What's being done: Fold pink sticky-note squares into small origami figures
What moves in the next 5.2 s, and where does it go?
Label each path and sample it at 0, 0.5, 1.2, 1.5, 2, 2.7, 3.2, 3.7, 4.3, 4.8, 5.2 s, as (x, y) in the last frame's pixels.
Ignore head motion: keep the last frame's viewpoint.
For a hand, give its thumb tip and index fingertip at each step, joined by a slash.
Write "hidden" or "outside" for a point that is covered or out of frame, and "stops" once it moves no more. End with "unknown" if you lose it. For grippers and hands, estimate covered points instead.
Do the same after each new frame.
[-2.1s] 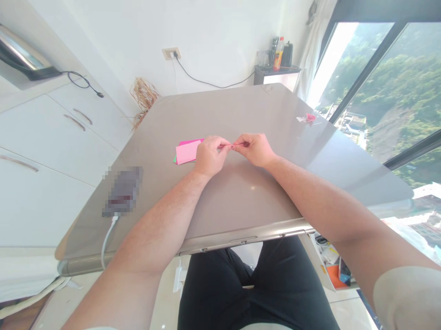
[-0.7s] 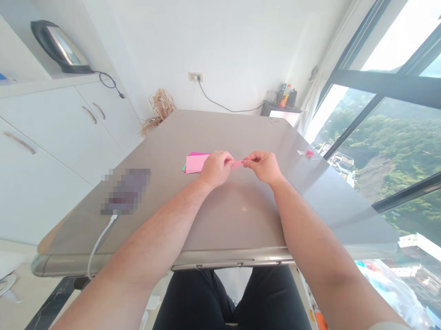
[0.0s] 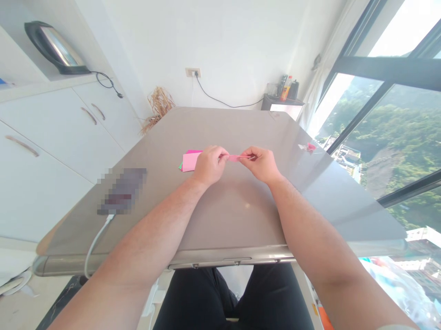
left hand: (226, 156)/(227, 159) (223, 149)/(222, 148) (232, 158)/(230, 159) (237, 162)/(235, 162) (231, 157)/(230, 159) (225, 148)/(225, 151) (232, 152)/(232, 148) (235, 157)/(237, 151) (239, 164)/(246, 159) (236, 161)/(238, 153) (235, 159)/(235, 151)
right hand: (241, 158)/(243, 161) (243, 155)/(244, 157) (235, 162)/(238, 162) (238, 163)/(238, 165) (239, 158)/(240, 162) (241, 156)/(241, 158) (233, 161)/(233, 163) (234, 163)/(234, 163) (237, 162)/(238, 161) (237, 161)/(234, 159) (239, 162)/(235, 157)

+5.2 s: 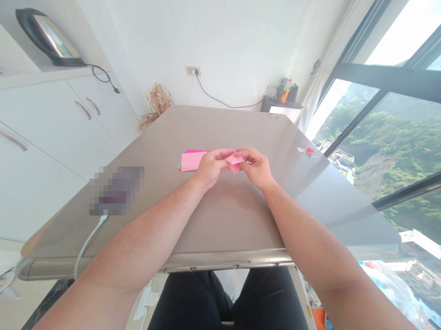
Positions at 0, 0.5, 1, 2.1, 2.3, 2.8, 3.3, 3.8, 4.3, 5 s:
right hand: (239, 163)/(235, 159) (239, 164)/(236, 158) (236, 165)/(238, 157) (239, 156)/(241, 153) (243, 153)/(246, 152) (239, 156)/(247, 156) (238, 158)/(240, 156) (237, 159)/(237, 160) (238, 158)/(235, 157) (238, 157)/(235, 156)

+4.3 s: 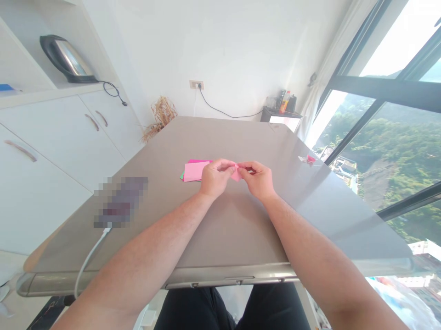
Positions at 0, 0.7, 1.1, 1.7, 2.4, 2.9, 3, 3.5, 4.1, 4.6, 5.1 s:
folded pink paper square: (236, 172) (236, 172) (236, 172) (236, 172) (237, 173) (236, 175) (237, 175) (238, 177) (238, 179) (235, 179) (238, 182)
left hand: (235, 168)/(236, 166) (235, 167)/(237, 164) (237, 167)/(236, 164) (237, 167)/(237, 165) (237, 168)/(236, 167) (237, 169)/(236, 169) (237, 169)/(236, 169) (239, 170)/(238, 171) (238, 172)/(237, 174) (233, 173)/(232, 175) (237, 179)/(236, 179)
right hand: (240, 169)/(237, 168) (241, 168)/(237, 167) (239, 169)/(237, 166) (239, 169)/(236, 167) (240, 170)/(238, 170) (240, 171)/(239, 171) (240, 171)/(239, 171) (240, 171)/(241, 173) (240, 173)/(241, 176) (236, 176)/(240, 179) (239, 180)/(241, 182)

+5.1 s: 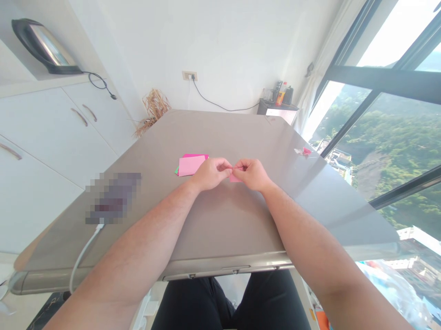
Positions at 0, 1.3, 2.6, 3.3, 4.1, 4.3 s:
folded pink paper square: (234, 175) (234, 167) (232, 167) (234, 163) (230, 158) (229, 157)
left hand: (232, 172)/(232, 172) (230, 163)/(228, 167) (227, 163)/(226, 167) (227, 161)/(226, 165) (222, 157)/(223, 159) (222, 156)/(222, 158)
right hand: (234, 173)/(236, 175) (233, 161)/(235, 164) (234, 162)/(235, 165) (229, 166)/(232, 167) (227, 162)/(233, 170) (227, 161)/(232, 169)

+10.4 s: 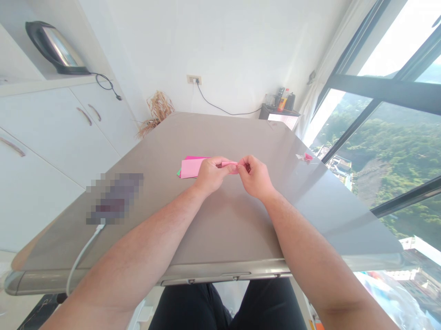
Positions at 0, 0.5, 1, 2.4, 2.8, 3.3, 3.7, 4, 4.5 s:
folded pink paper square: (232, 168) (232, 168) (231, 169) (233, 172) (234, 173) (231, 169) (231, 169) (229, 168) (232, 177)

